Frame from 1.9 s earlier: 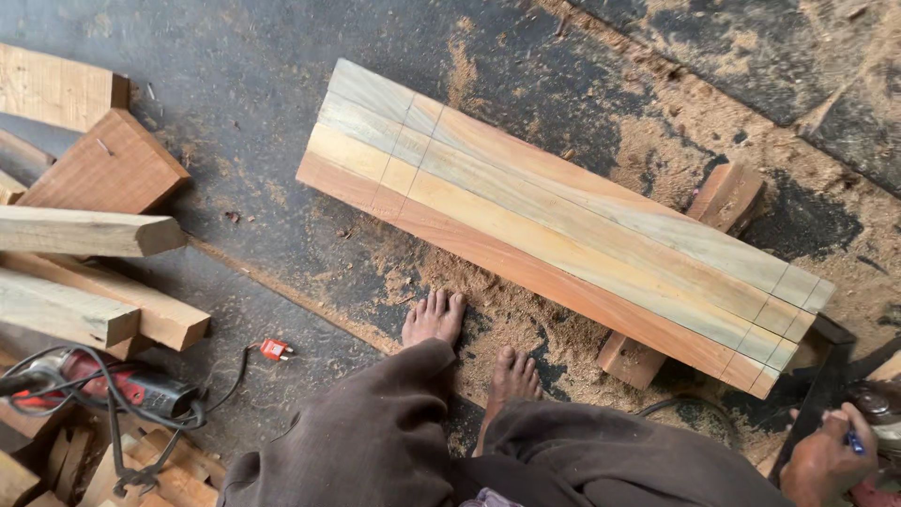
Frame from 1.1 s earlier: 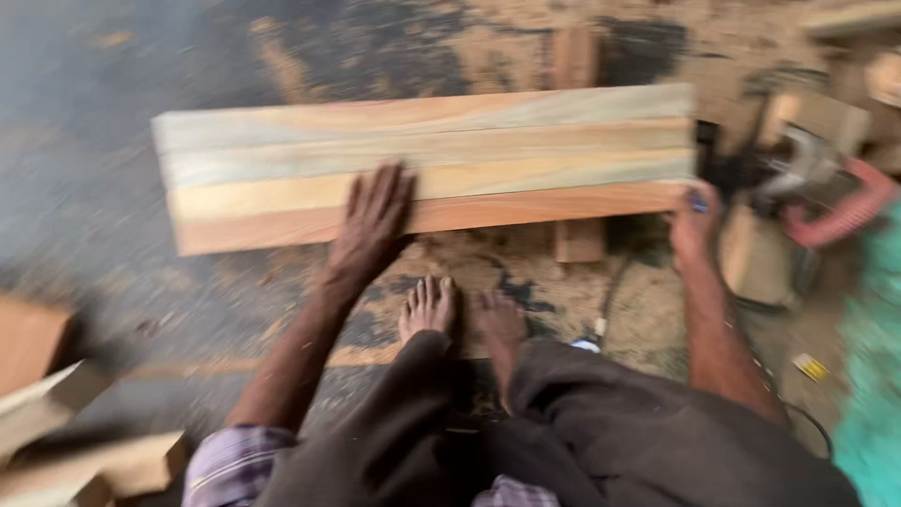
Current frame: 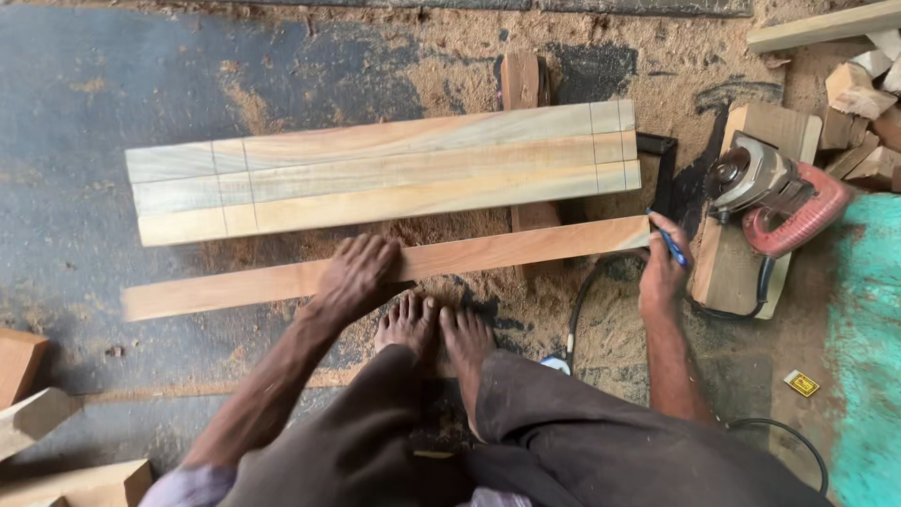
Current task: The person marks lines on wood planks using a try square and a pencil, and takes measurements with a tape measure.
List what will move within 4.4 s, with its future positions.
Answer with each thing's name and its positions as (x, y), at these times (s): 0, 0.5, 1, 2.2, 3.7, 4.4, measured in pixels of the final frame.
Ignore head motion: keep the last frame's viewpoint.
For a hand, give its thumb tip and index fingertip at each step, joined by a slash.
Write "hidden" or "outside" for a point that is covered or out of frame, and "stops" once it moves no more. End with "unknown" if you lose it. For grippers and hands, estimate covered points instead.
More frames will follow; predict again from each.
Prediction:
reddish wooden plank: (398, 263) (304, 190) (300, 182) (287, 195) (259, 182) (301, 183)
black try square: (664, 176) (664, 176) (659, 172) (496, 208) (503, 203) (522, 203)
blue pen: (672, 246) (667, 209) (674, 224) (634, 253) (552, 215) (611, 223)
left hand: (410, 284)/(392, 239) (328, 215)/(301, 163) (385, 243)/(372, 188) (467, 178)/(458, 154) (474, 178)/(468, 153) (493, 175)/(486, 150)
right hand: (657, 234)/(654, 214) (634, 224)/(666, 192) (642, 230)/(666, 221) (620, 238)/(610, 233) (533, 200)/(531, 195) (587, 211)/(579, 198)

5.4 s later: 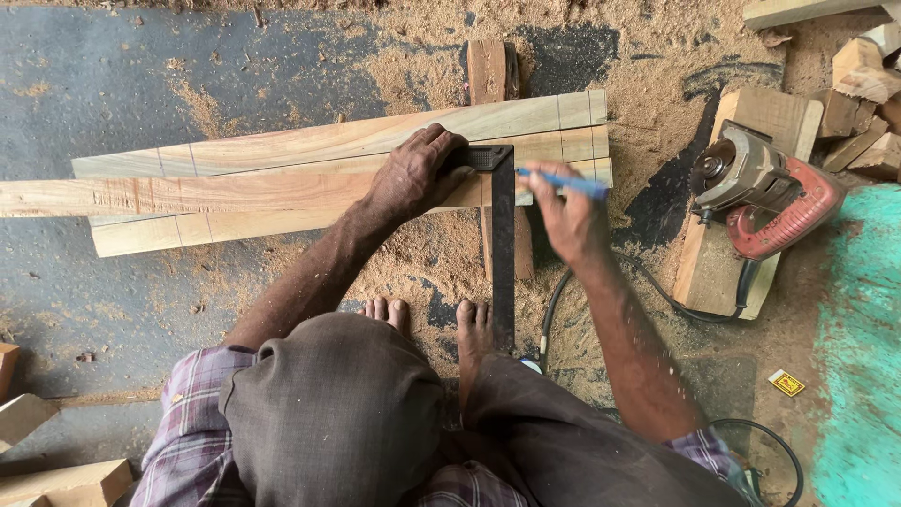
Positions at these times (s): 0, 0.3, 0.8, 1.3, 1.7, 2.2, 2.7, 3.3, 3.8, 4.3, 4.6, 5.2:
reddish wooden plank: (256, 193) (261, 191) (259, 191) (258, 191) (265, 190) (258, 191) (245, 196) (250, 216) (264, 181) (89, 151) (235, 209) (250, 208)
black try square: (503, 200) (502, 194) (510, 199) (514, 197) (513, 195) (515, 195) (391, 229) (588, 301) (566, 341) (594, 296) (611, 259) (418, 164)
blue pen: (563, 180) (577, 250) (583, 262) (565, 188) (572, 216) (580, 247) (484, 280) hidden hidden hidden (623, 356) (471, 281)
left hand: (468, 174)/(459, 147) (466, 171)/(459, 143) (472, 170)/(466, 143) (474, 170)/(471, 141) (476, 169)/(473, 141) (474, 169)/(472, 140) (343, 238)/(321, 214) (354, 221)/(319, 167) (328, 185)/(308, 118) outside (98, 255)/(152, 245) (378, 151)/(372, 114)
right hand: (538, 175)/(531, 173) (551, 246)/(544, 231) (562, 252)/(554, 233) (544, 180)/(539, 162) (546, 208)/(539, 197) (555, 243)/(545, 229) (457, 287)/(448, 284) (540, 331)/(536, 309) (515, 329)/(518, 298) (586, 329)/(598, 301) (604, 347)/(616, 324) (460, 265)/(460, 227)

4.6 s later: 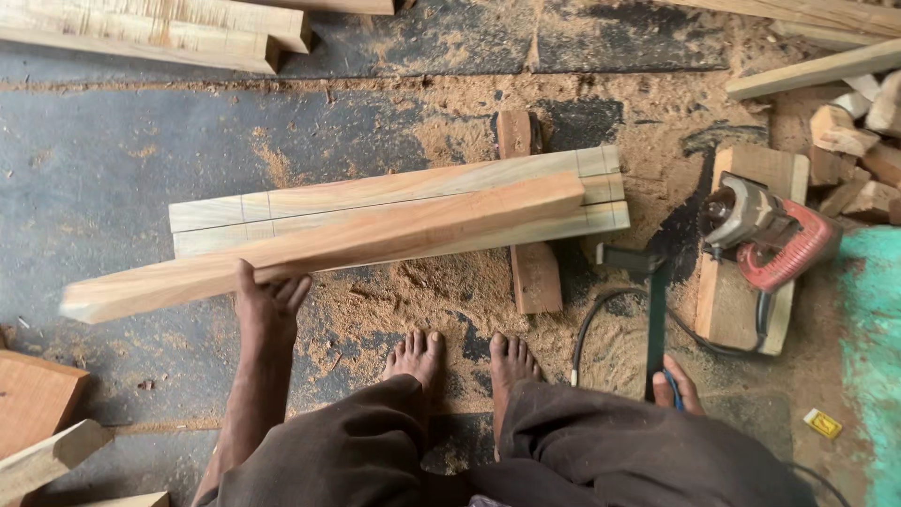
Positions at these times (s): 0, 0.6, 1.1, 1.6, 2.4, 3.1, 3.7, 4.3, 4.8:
reddish wooden plank: (338, 242) (368, 232) (358, 204) (356, 201) (345, 214) (342, 220) (362, 190) (359, 194) (347, 208)
black try square: (657, 300) (499, 208) (479, 245) (479, 236) (481, 244) (487, 246) (493, 231) (496, 233) (503, 240)
blue pen: (674, 390) (544, 302) (557, 234) (543, 238) (540, 252) (556, 264) (556, 242) (557, 245) (561, 263)
left hand: (240, 269)/(270, 267) (466, 197)/(462, 170) (456, 236)/(449, 217) (457, 236)/(452, 206) (459, 237)/(453, 210) (460, 239)/(456, 213) (465, 235)/(466, 201) (467, 235)/(468, 203) (473, 235)/(471, 204)
right hand: (656, 380)/(665, 361) (534, 289)/(534, 258) (531, 235)/(527, 219) (515, 239)/(513, 224) (514, 251)/(513, 234) (522, 265)/(516, 254) (530, 241)/(526, 226) (529, 242)/(528, 230) (531, 251)/(526, 242)

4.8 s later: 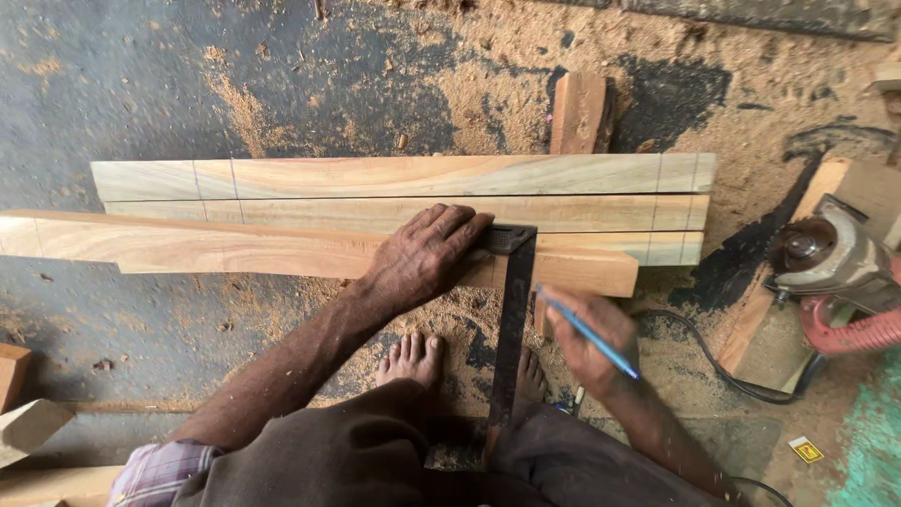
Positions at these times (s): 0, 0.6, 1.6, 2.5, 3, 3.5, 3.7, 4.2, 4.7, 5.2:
reddish wooden plank: (303, 253) (297, 255) (281, 38) (377, 22) stops
grey-green plank with pink streak: (405, 176) (405, 176) (405, 176) (299, 228) (293, 224) (334, 229) (347, 220) (363, 204) (358, 208) (348, 227)
black try square: (518, 279) (510, 292) (756, 248) (769, 246) (692, 230) (560, 248) (558, 253) (554, 240) (552, 238) (549, 257)
blue pen: (587, 334) (562, 357) (744, 355) (748, 340) (693, 331) (602, 342) (690, 332) (628, 286) (616, 284) (624, 287)
left hand: (480, 260)/(484, 217) (476, 263)/(478, 222) (371, 80)/(344, 11) (395, 224)/(362, 186) (408, 233)/(405, 182) (527, 225)/(518, 187) (519, 225)/(500, 201) (518, 232)/(511, 193) (516, 232)/(513, 192) (514, 239)/(506, 207)
right hand: (552, 304)/(548, 287) (530, 348)/(524, 338) (723, 336)/(713, 320) (730, 319)/(721, 298) (667, 323)/(657, 312) (570, 339)/(549, 333) (640, 317)/(627, 293) (593, 265)/(597, 242) (582, 265)/(587, 240) (586, 263)/(586, 247)

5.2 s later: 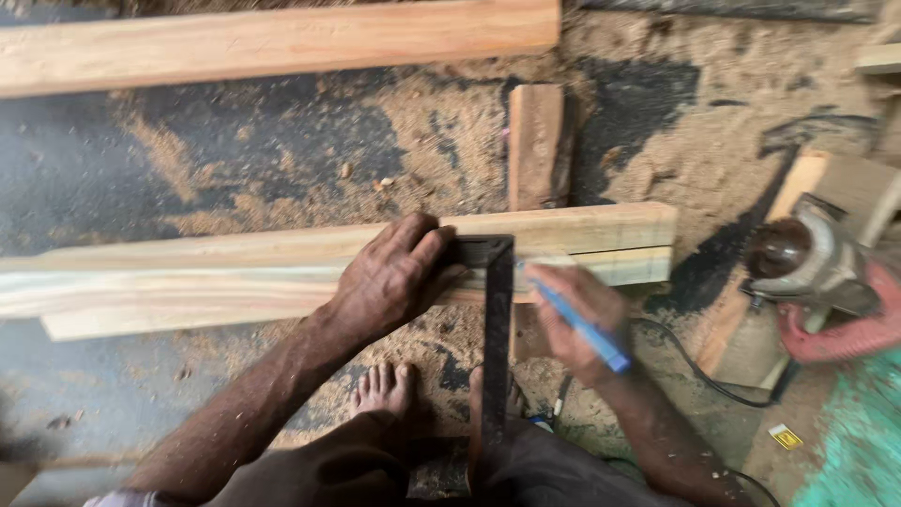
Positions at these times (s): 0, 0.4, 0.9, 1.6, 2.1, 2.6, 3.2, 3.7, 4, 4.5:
grey-green plank with pink streak: (268, 292) (275, 289) (293, 263) (290, 263) (285, 266) (295, 268) (301, 267) (285, 294) (276, 314) (264, 302)
black try square: (498, 292) (516, 286) (534, 273) (536, 269) (537, 276) (551, 278) (555, 274) (559, 297) (557, 313) (741, 334)
blue pen: (577, 323) (635, 365) (615, 329) (601, 329) (605, 345) (634, 342) (617, 357) (645, 311) (613, 393) (703, 411)
left hand: (459, 274)/(448, 239) (477, 270)/(461, 237) (479, 267)/(486, 215) (483, 263)/(492, 213) (483, 262)/(492, 214) (498, 269)/(503, 222) (504, 264)/(511, 215) (504, 275)/(511, 231) (505, 282)/(509, 240) (400, 326)/(374, 246)
right hand: (537, 296)/(536, 279) (587, 337)/(586, 312) (577, 300)/(580, 274) (567, 302)/(570, 276) (567, 310)/(566, 290) (599, 319)/(597, 288) (582, 326)/(584, 301) (601, 293)/(605, 278) (582, 378)/(571, 359) (666, 394)/(657, 380)

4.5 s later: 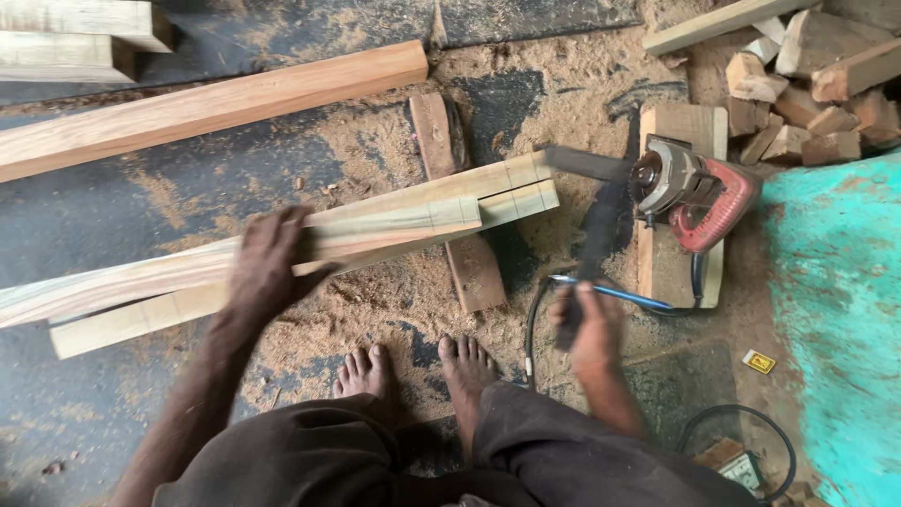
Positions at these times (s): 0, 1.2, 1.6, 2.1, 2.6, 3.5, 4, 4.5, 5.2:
grey-green plank with pink streak: (232, 259) (223, 272) (267, 259) (258, 251) (257, 253) (265, 247) (243, 249) (310, 252) (441, 262)
black try square: (605, 214) (570, 207) (526, 219) (413, 238) (413, 245) (415, 242) (430, 236) (427, 263) (431, 276)
blue pen: (614, 293) (584, 283) (550, 289) (466, 320) (466, 248) (458, 232) (519, 263) (484, 245) (486, 254)
left hand: (341, 268)/(311, 204) (116, 296)/(154, 278) (303, 247)/(295, 228) (389, 213)/(382, 190) (385, 220)/(382, 193) (393, 226)/(392, 201) (403, 210)/(399, 182) (392, 250)/(395, 209) (440, 231)/(437, 206)
right hand: (579, 287)/(572, 284) (557, 280)/(547, 276) (525, 286)/(514, 279) (440, 314)/(428, 302) (440, 240)/(435, 229) (428, 228)/(423, 216) (491, 259)/(486, 242) (493, 232)/(488, 200) (486, 245)/(485, 210)

